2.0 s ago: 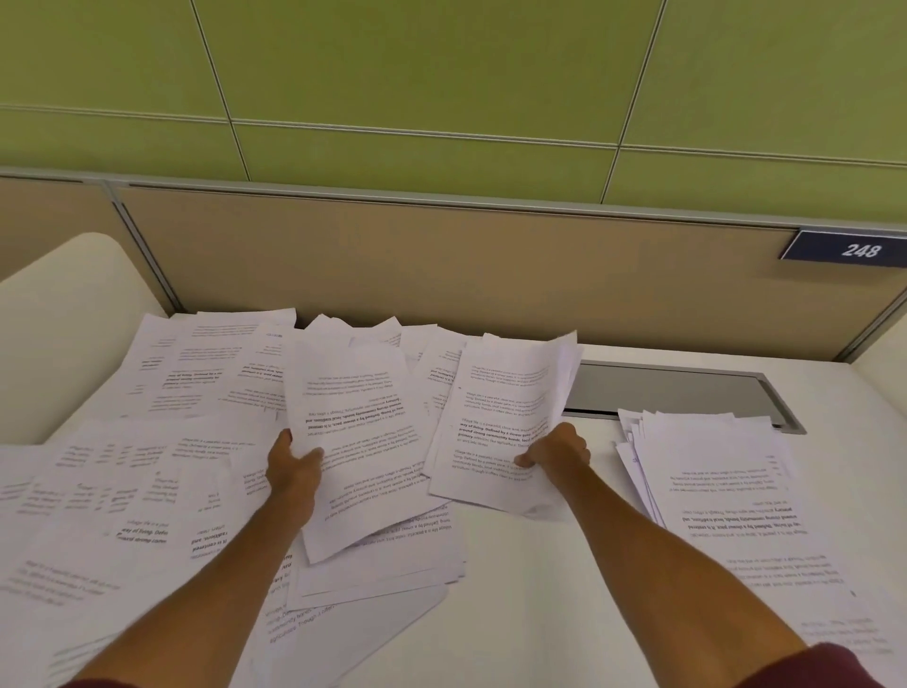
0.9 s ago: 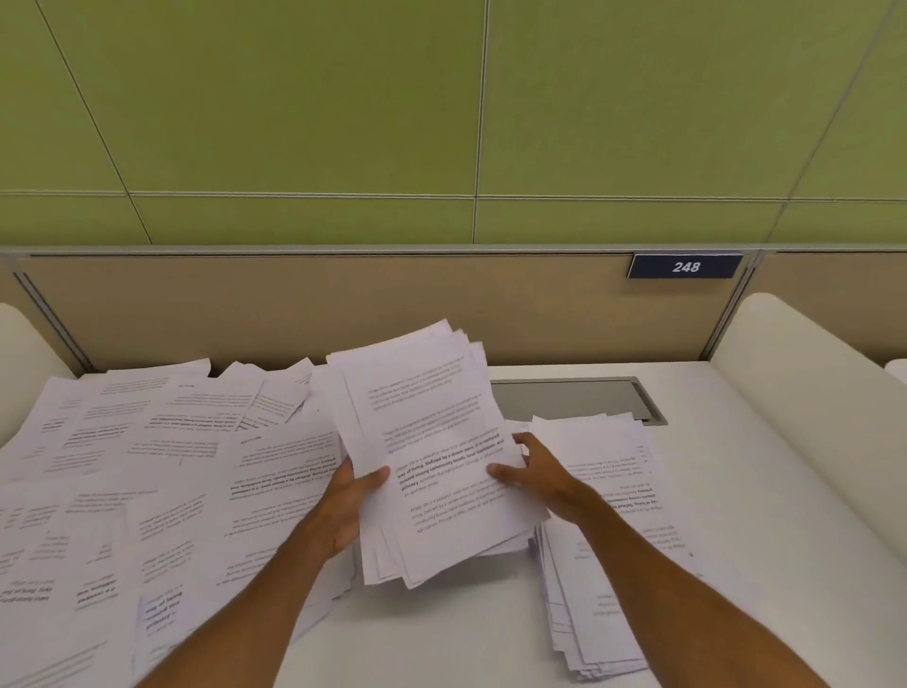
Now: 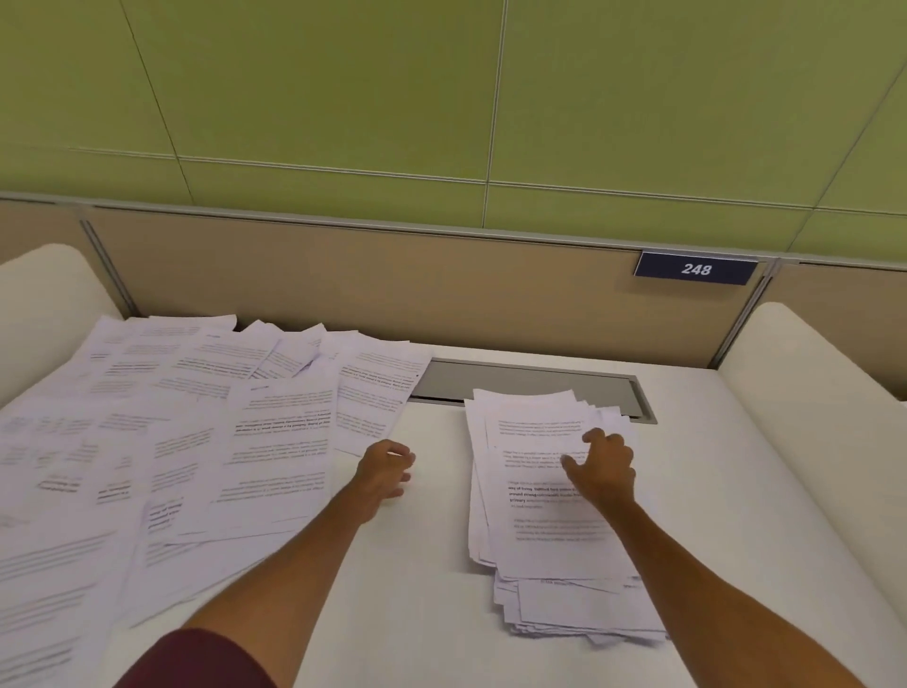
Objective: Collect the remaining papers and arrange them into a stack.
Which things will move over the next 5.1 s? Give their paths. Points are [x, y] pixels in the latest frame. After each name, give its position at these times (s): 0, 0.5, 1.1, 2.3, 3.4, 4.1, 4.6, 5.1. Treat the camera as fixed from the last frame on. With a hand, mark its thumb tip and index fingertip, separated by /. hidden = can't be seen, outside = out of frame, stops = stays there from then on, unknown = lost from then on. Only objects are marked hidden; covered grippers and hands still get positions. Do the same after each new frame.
bundle of printed sheets: [269, 454] [269, 454] [266, 447] [252, 435] [322, 416] [301, 432] [297, 475] [277, 474]
left hand: [412, 457]/[410, 456] [223, 449]/[195, 460] [180, 458]/[146, 458] [200, 462]/[187, 451] [249, 453]/[201, 430] [231, 409]/[245, 401] [254, 454]/[265, 441] [237, 452]/[249, 439]
right hand: [561, 456]/[586, 441] [403, 447]/[433, 435] [290, 460]/[353, 443] [252, 461]/[277, 456] [364, 429]/[389, 428] [350, 430]/[355, 416] [329, 477]/[335, 464] [342, 426]/[374, 420]

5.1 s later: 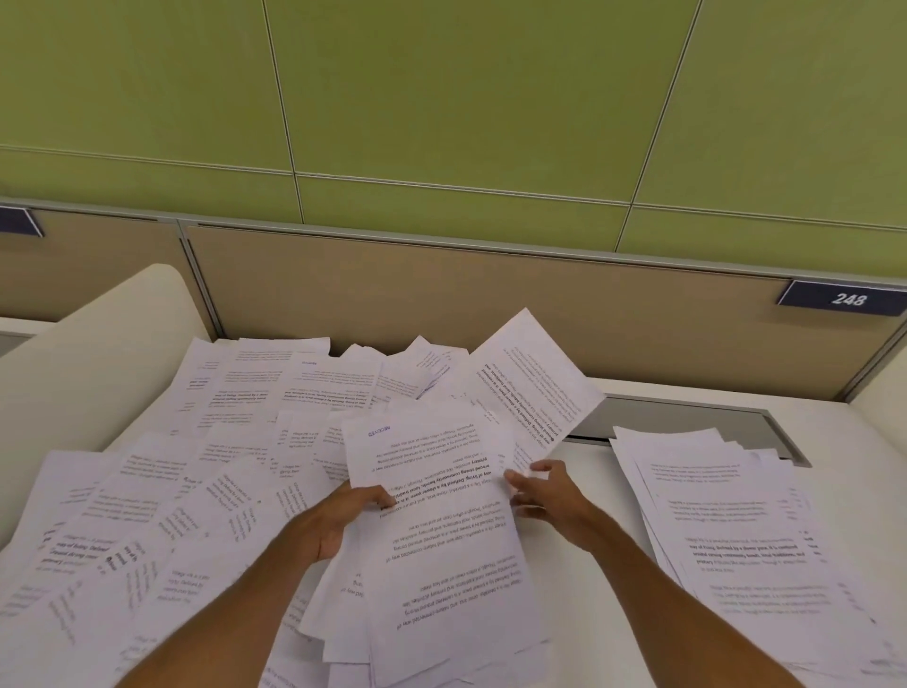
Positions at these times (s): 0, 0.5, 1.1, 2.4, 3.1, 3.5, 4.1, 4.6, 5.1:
bundle of printed sheets: [446, 532] [441, 541] [487, 544] [755, 564] [753, 556] hidden hidden hidden hidden
large bundle of printed sheets: [163, 546] [163, 546] [163, 546] [163, 546] [163, 546] [181, 653] [207, 641] [227, 626] [243, 599]
left hand: [396, 505]/[399, 488] [389, 509]/[384, 490] [440, 510]/[431, 493] [650, 507]/[629, 497] [329, 523]/[323, 520] [258, 592]/[202, 556] [238, 565]/[175, 553] [222, 572]/[152, 560] [255, 568]/[231, 539]
right hand: [508, 476]/[528, 466] [626, 437]/[631, 418] [554, 538]/[553, 529] [795, 519]/[808, 509] [527, 522]/[540, 513] [388, 544]/[442, 514] [385, 554]/[464, 504] [392, 544]/[458, 511] [364, 556]/[410, 491]

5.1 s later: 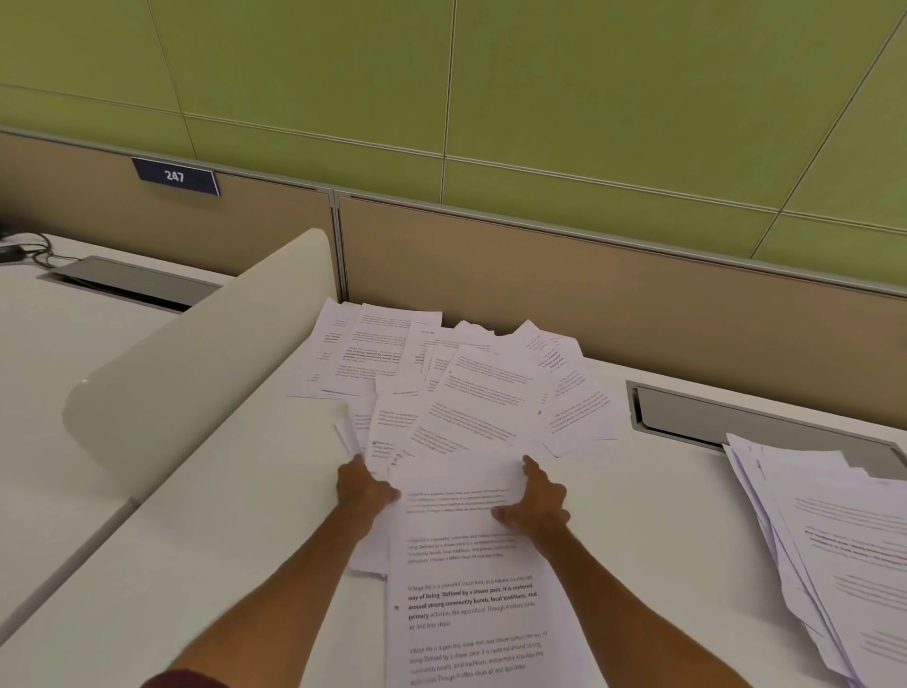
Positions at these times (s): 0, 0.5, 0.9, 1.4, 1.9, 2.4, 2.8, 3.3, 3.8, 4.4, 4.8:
large bundle of printed sheets: [461, 504] [463, 504] [463, 497] [473, 489] [501, 428] [549, 333] [564, 339] [613, 257] [588, 338] [598, 310] [573, 388]
left hand: [397, 499]/[373, 472] [415, 479]/[380, 468] [418, 481]/[388, 476] [424, 480]/[372, 472] [469, 405]/[453, 374] [516, 345]/[497, 324] [533, 364]/[527, 342] [567, 303]/[534, 274] [562, 324]/[544, 313] [577, 331]/[563, 312] [569, 379]/[533, 343]
right hand: [490, 507]/[530, 459] [483, 500]/[532, 471] [479, 494]/[516, 478] [508, 488]/[509, 464] [574, 424]/[570, 402] [616, 386]/[626, 355] [628, 385]/[633, 366] [652, 329]/[660, 314] [659, 336]/[672, 326] [661, 329]/[656, 325] [642, 371]/[671, 341]

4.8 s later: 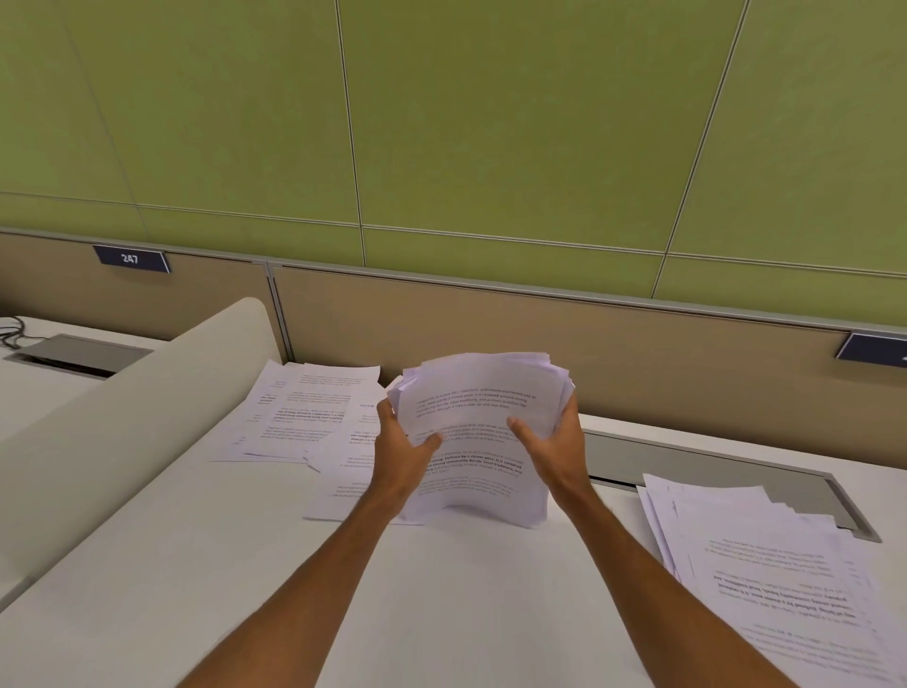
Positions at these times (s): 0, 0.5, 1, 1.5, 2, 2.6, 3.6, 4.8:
large bundle of printed sheets: [478, 437] [481, 478] [614, 556] [723, 605] [723, 583] [723, 583] hidden hidden
small bundle of printed sheets: [315, 426] [315, 426] [315, 426] [315, 426] [315, 426] [379, 440] [384, 454] [406, 441]
left hand: [442, 431]/[407, 397] [432, 461]/[422, 441] [557, 490]/[547, 477] [657, 538]/[647, 528] [515, 509]/[510, 506] [348, 474]/[320, 461] [383, 475]/[356, 453] [301, 487]/[281, 463]
right hand: [510, 418]/[543, 387] [523, 467]/[535, 444] [666, 523]/[674, 512] [781, 572]/[799, 549] [651, 527]/[671, 503] [481, 483]/[497, 470] [450, 466]/[492, 462] [486, 459]/[492, 447]

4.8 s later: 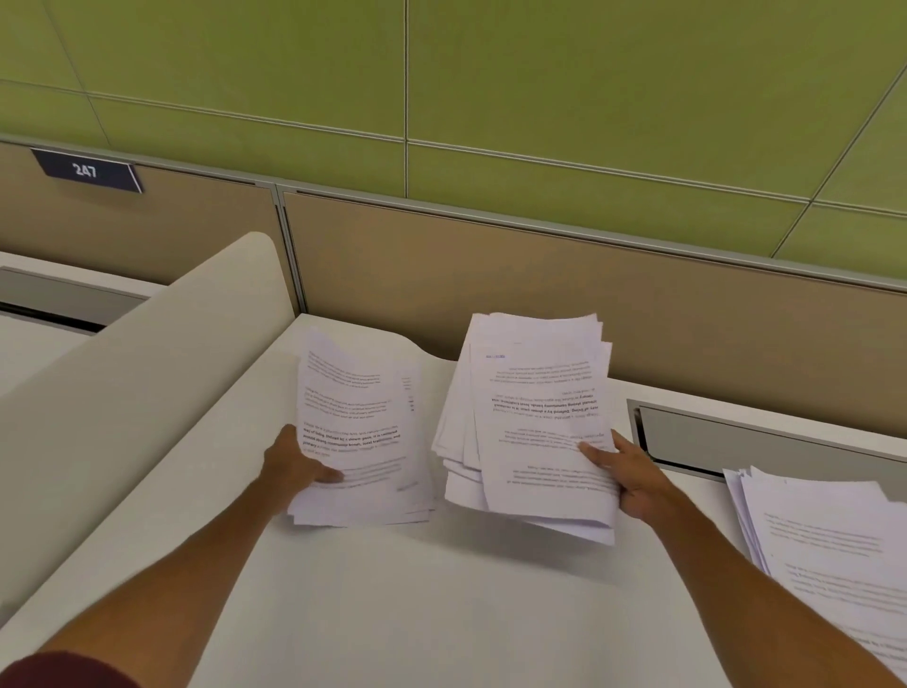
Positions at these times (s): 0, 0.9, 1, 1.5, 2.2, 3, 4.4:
thick stack of printed papers: [829, 560] [829, 560] [829, 560] [829, 560] [829, 560] [829, 560] [828, 652]
small bundle of printed sheets: [482, 428] [525, 451] [556, 399] [577, 448] [628, 562] [615, 551] outside
left hand: [349, 481]/[318, 448] [471, 487]/[461, 451] [489, 458]/[480, 427] [548, 415]/[507, 383] [498, 475]/[494, 482] [555, 524]/[544, 502] [793, 567]/[731, 560]
right hand: [575, 450]/[575, 433] [575, 463]/[580, 439] [599, 433]/[602, 412] [641, 418]/[644, 404] [678, 519]/[668, 507] [659, 530]/[671, 525] outside

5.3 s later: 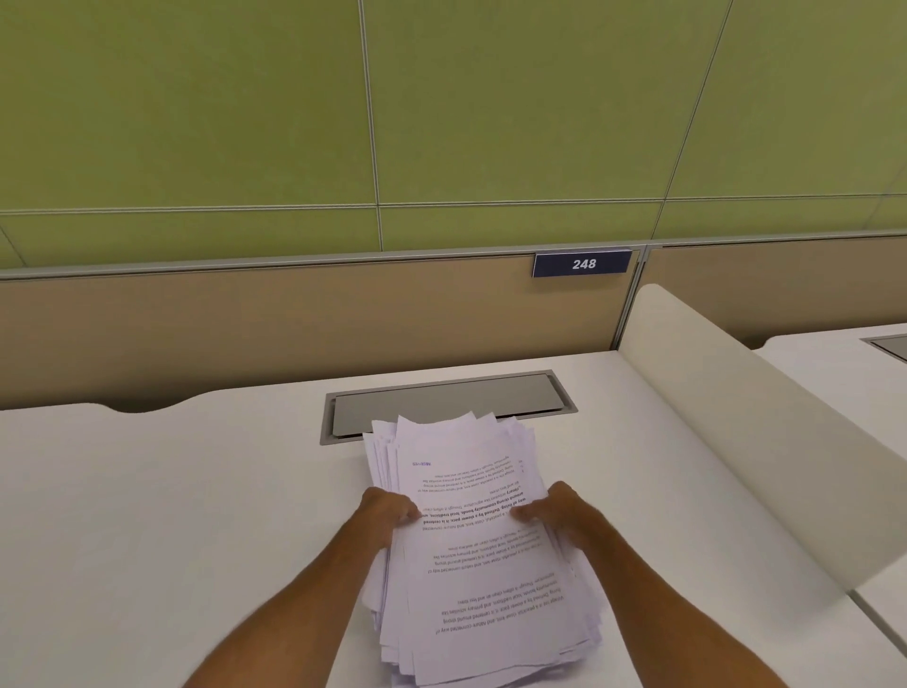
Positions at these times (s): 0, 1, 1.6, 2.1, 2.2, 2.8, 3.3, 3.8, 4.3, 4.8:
thick stack of printed papers: [475, 546] [429, 501] [402, 426] [400, 422] [400, 420] [398, 425] [398, 425] [394, 417] [408, 400] [404, 398]
left hand: [418, 522]/[388, 510] [375, 466]/[357, 436] [372, 407]/[321, 371] [359, 434]/[344, 394] [360, 435]/[346, 390] [369, 429]/[362, 402] [346, 422]/[347, 410] [338, 419]/[339, 405] [372, 392]/[336, 363] [368, 405]/[347, 374]
right hand: [511, 517]/[531, 509] [467, 471]/[468, 449] [455, 397]/[465, 387] [493, 357]/[474, 352] [504, 326]/[476, 337] [373, 345]/[388, 287] [461, 327]/[508, 283] [450, 396]/[455, 383] [466, 379]/[483, 360] [455, 396]/[472, 370]

